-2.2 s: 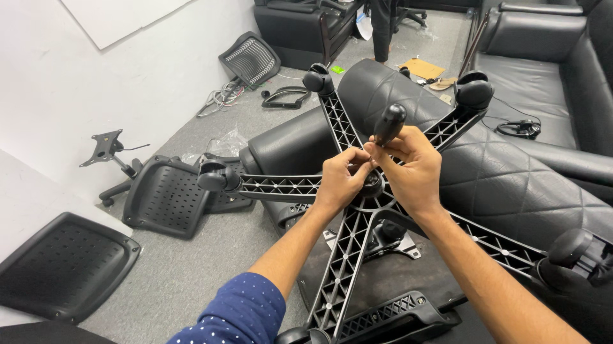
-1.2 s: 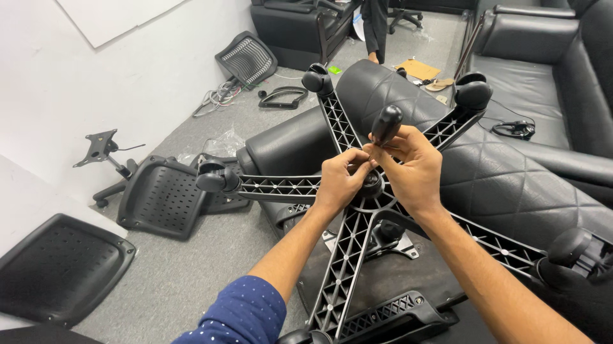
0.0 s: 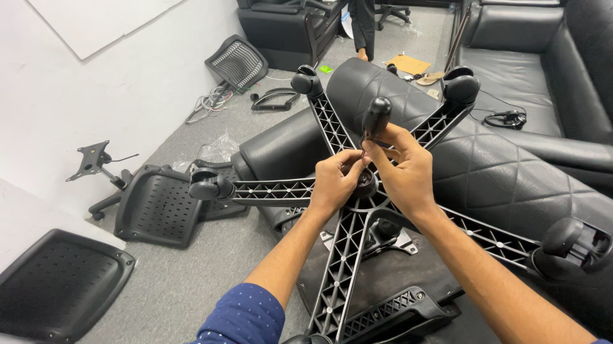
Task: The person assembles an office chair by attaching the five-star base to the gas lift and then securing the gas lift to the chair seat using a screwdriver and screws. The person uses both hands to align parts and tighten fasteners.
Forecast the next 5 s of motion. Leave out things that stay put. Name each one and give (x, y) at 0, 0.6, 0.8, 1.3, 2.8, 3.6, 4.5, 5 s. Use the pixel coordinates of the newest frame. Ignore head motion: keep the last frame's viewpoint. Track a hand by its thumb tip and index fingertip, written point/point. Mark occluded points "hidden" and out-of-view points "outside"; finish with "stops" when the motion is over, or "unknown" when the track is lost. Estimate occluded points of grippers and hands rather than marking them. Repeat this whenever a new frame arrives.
black-handled screwdriver: (374, 125) (369, 133) (372, 134) (372, 133) (375, 133) (390, 169) (392, 193) (369, 205)
black five-star chair base with casters: (363, 186) (363, 186) (363, 186) (363, 186) (363, 186) (357, 182) (350, 188) (347, 183)
left hand: (367, 161)/(365, 156) (362, 162)/(363, 155) (367, 164)/(365, 151) (367, 164)/(365, 153) (372, 167)/(364, 157) (375, 181)/(360, 167) (365, 203)/(361, 180) (353, 197)/(358, 168)
right hand: (368, 145)/(372, 125) (359, 152)/(366, 134) (362, 149)/(368, 131) (364, 150)/(369, 132) (364, 151)/(366, 137) (393, 174)/(407, 177) (387, 212)/(396, 211) (369, 222)/(368, 218)

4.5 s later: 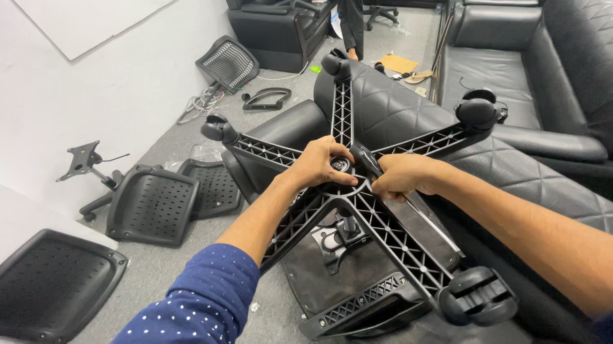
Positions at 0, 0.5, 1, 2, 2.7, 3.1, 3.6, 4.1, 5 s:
black-handled screwdriver: (381, 176) (358, 186) (348, 188) (417, 109) (404, 137) (394, 134) (390, 153) (388, 156) (391, 150)
left hand: (354, 185)/(352, 163) (344, 179)/(349, 151) (347, 172)/(349, 151) (349, 174)/(351, 162) (397, 202)/(400, 195) (391, 204)/(394, 196) (382, 211)/(390, 200) (383, 214)/(386, 204) (385, 210)/(390, 200)
right hand: (376, 194)/(385, 193) (357, 202)/(356, 199) (333, 203)/(337, 202) (405, 97)/(398, 104) (388, 158)/(388, 143) (384, 159)/(380, 136) (385, 181)/(380, 157) (387, 186)/(381, 157) (384, 178)/(384, 148)

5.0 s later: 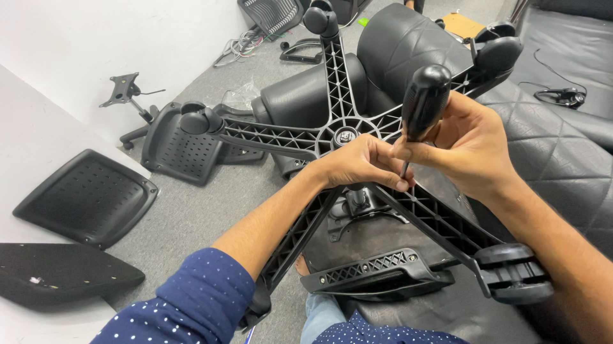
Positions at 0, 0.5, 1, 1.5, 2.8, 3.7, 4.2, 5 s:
black-handled screwdriver: (419, 122) (422, 114) (420, 118) (413, 117) (411, 112) (416, 119) (412, 125) (409, 123)
right hand: (405, 154)/(410, 120) (412, 143)/(413, 114) (417, 147)/(410, 107) (410, 145)/(406, 112) (405, 148)/(402, 119) (403, 154)/(405, 121) stops

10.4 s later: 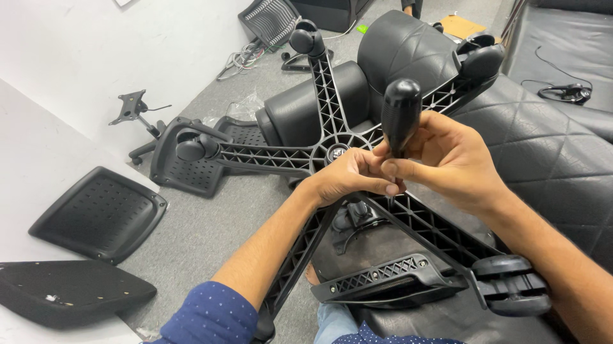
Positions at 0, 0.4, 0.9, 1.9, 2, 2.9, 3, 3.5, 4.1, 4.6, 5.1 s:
black-handled screwdriver: (398, 132) (403, 131) (398, 129) (400, 128) (395, 125) (389, 126) (386, 125) (385, 125) (393, 128) (394, 128) (397, 130)
right hand: (397, 165)/(393, 133) (399, 165)/(390, 137) (397, 157)/(388, 128) (396, 153)/(396, 127) (395, 152)/(388, 130) (396, 151)/(392, 121) (396, 150)/(389, 121) (396, 151)/(388, 124) (390, 159)/(389, 129) (388, 166)/(385, 132) (388, 166)/(388, 133)

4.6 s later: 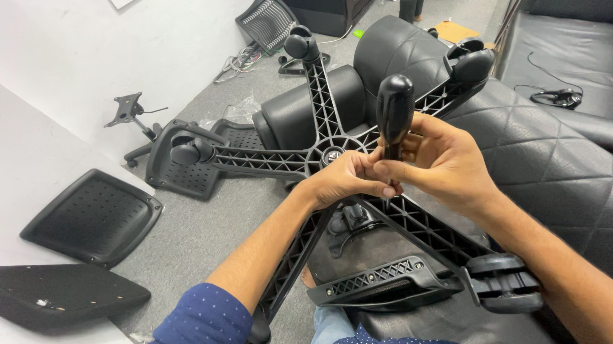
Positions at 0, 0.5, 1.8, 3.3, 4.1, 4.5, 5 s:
black-handled screwdriver: (394, 129) (397, 132) (392, 130) (553, 79) (398, 251) (340, 275) (291, 249)
left hand: (388, 194)/(397, 183) (390, 194)/(401, 180) (388, 195)/(392, 185) (392, 191)/(396, 182) (272, 229)/(276, 228) (273, 235)/(278, 236) (251, 227)/(258, 230)
right hand: (388, 167)/(385, 134) (388, 167)/(388, 134) (392, 164)/(389, 134) (581, 55)/(547, 59) (386, 255)/(390, 258) (322, 269)/(325, 270) (281, 252)/(286, 257)

